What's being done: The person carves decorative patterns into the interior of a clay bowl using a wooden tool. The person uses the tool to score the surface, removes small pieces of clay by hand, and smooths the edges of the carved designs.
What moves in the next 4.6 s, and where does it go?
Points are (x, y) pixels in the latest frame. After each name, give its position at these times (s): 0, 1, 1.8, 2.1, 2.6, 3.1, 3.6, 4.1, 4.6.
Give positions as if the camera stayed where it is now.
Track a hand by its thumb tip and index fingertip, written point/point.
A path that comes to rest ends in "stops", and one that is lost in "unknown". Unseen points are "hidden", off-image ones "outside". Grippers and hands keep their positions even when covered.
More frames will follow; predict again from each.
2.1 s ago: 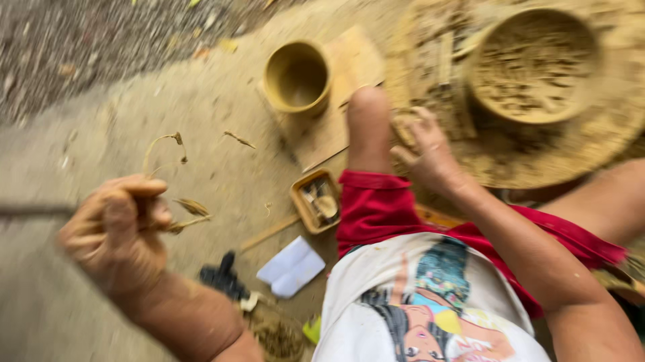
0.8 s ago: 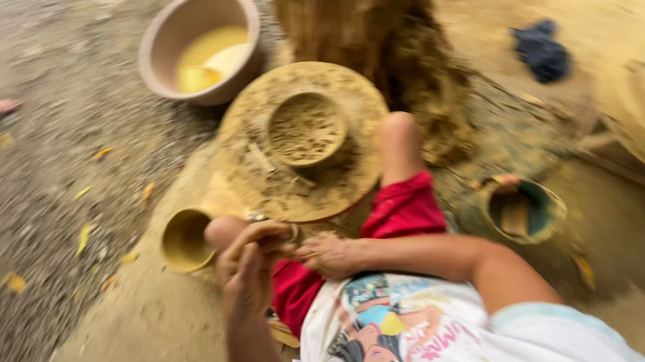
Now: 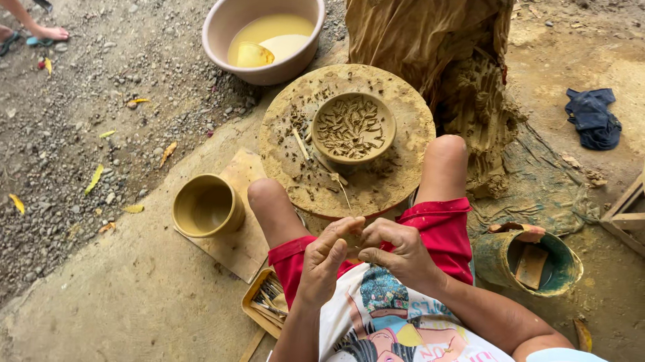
thin clay-cutting string with small stick ends: (353, 229) (369, 228) (364, 225) (358, 224) (356, 225) (357, 229) (359, 231) (360, 233) (358, 227)
left hand: (345, 243)/(357, 219) (319, 225)/(280, 189) (368, 243)/(359, 225) (355, 234)/(353, 223) (347, 232)/(341, 224) (349, 231)/(349, 229) (356, 236)/(353, 226) (361, 241)/(347, 219) (363, 241)/(352, 234)
right hand: (361, 256)/(368, 253) (388, 232)/(379, 221) (378, 233)/(374, 222) (368, 244)/(366, 215) (370, 237)/(363, 210) (372, 231)/(367, 225) (373, 236)/(370, 226) (369, 237)/(364, 224) (366, 240)/(363, 227)

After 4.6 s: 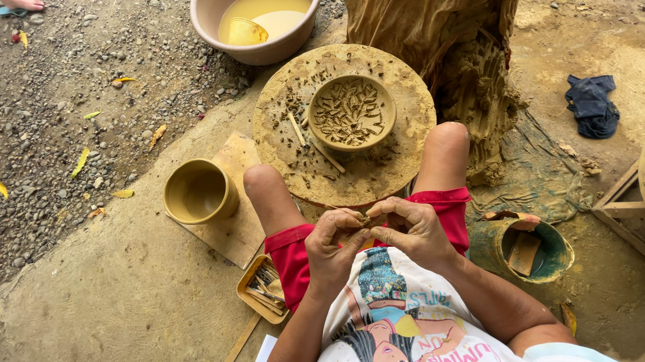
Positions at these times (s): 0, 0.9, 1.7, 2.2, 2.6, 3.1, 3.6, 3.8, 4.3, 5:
left hand: (370, 233)/(359, 226) (360, 229)/(352, 219) (354, 221)/(345, 216) (357, 223)/(347, 216) (358, 225)/(344, 213) (354, 227)/(349, 213) (354, 226)/(350, 211) (356, 227)/(351, 214) stops

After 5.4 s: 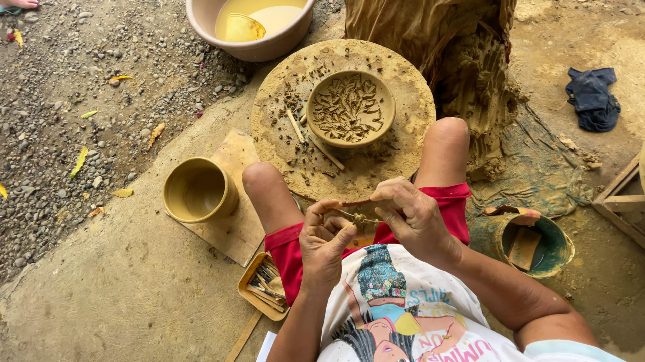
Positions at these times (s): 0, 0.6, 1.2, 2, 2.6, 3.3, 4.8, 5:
thin clay-cutting string with small stick ends: (359, 218) (357, 218) (356, 206) (367, 205) (359, 207) (259, 252) (353, 232) (393, 211)
left hand: (355, 228)/(338, 202) (348, 221)/(339, 205) (334, 212)/(330, 191) (368, 220)/(362, 208) (332, 210)/(349, 200) (112, 361)/(153, 338) (349, 243)/(338, 208) (368, 223)/(371, 214)
right hand: (377, 209)/(375, 202) (368, 221)/(366, 218) (375, 203)/(371, 200) (382, 206)/(380, 198) (387, 198)/(381, 191) (440, 151)/(444, 147) (368, 224)/(360, 228) (417, 192)/(409, 195)

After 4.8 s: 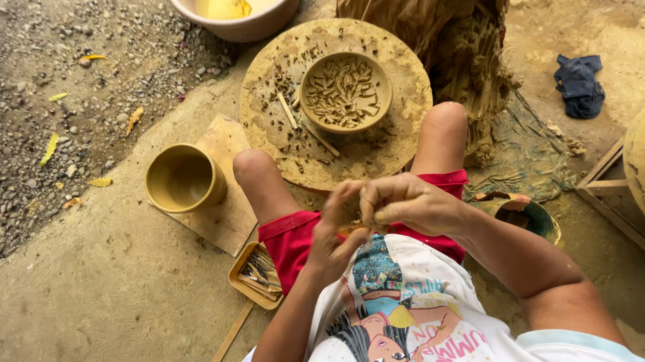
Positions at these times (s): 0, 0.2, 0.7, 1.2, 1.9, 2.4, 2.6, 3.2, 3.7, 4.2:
thin clay-cutting string with small stick ends: (363, 219) (399, 194) (367, 160) (405, 136) (397, 110) (396, 76) (366, 84) (348, 93) (349, 96) (349, 103)
left hand: (357, 227)/(345, 193) (374, 206)/(376, 196) (345, 167)/(341, 162) (378, 150)/(378, 143) (379, 138)/(377, 133) (383, 96)/(388, 90) (361, 96)/(358, 89) (345, 99)/(341, 92) (348, 104)/(344, 95) (345, 111)/(344, 110)
right hand: (381, 214)/(373, 217) (424, 177)/(417, 179) (399, 160)/(401, 158) (427, 134)/(425, 127) (438, 68)/(440, 78) (397, 70)/(408, 39) (379, 76)/(377, 71) (352, 90)/(354, 88) (354, 93)/(352, 91) (353, 95)/(353, 94)

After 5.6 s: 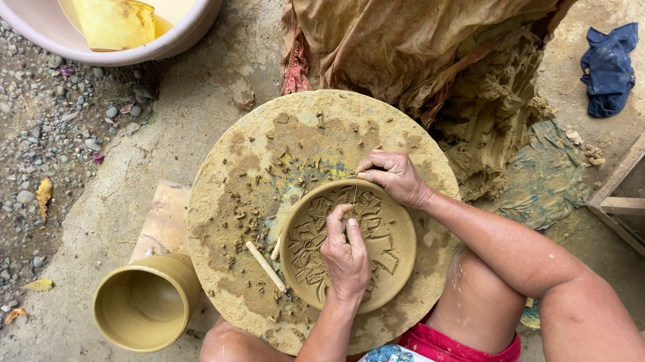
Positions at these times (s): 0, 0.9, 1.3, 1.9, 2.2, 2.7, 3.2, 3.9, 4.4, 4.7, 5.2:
thin clay-cutting string with small stick ends: (356, 194) (355, 197) (355, 198) (356, 199) (354, 201) (354, 203) (358, 202) (363, 205) (365, 199) (366, 202) (369, 206)
left hand: (350, 220)/(348, 205) (349, 223)/(348, 211) (349, 225)/(350, 217) (349, 227)/(350, 218) (360, 231)/(348, 219) (371, 235)/(348, 215) (371, 233)/(347, 211) (379, 234)/(356, 213) (417, 258)/(357, 209) (408, 255)/(366, 212) (398, 250)/(366, 218)
right hand: (363, 176)/(361, 173) (363, 179)/(360, 174) (364, 180)/(360, 177) (367, 181)/(363, 180) (370, 181)/(362, 179) (370, 193)/(360, 185) (370, 193)/(363, 186) (369, 192)/(373, 188) (390, 222)/(374, 192) stops

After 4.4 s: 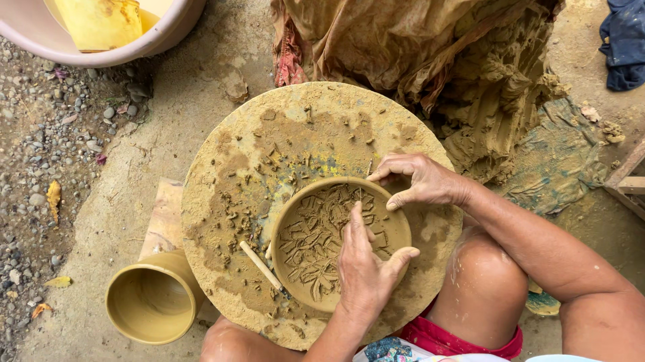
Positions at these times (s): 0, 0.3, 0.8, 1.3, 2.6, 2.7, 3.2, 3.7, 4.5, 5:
thin clay-cutting string with small stick ends: (362, 191) (363, 194) (366, 198) (366, 199) (373, 204) stops
left hand: (415, 251)/(353, 203) (407, 247)/(361, 205) (398, 242)/(363, 210) (360, 232)/(356, 213) (407, 251)/(370, 218) (407, 251)/(372, 218) (404, 251)/(373, 223) (359, 226)/(353, 219) (363, 230)/(359, 217) (365, 233)/(365, 222)
right hand: (388, 214)/(371, 183) (385, 213)/(371, 184) (386, 213)/(374, 186) (388, 191)/(375, 184) (387, 214)/(379, 190) (388, 215)/(380, 191) (389, 214)/(385, 195) (386, 192)/(381, 186) (385, 193)/(386, 189) (386, 194)/(389, 190)

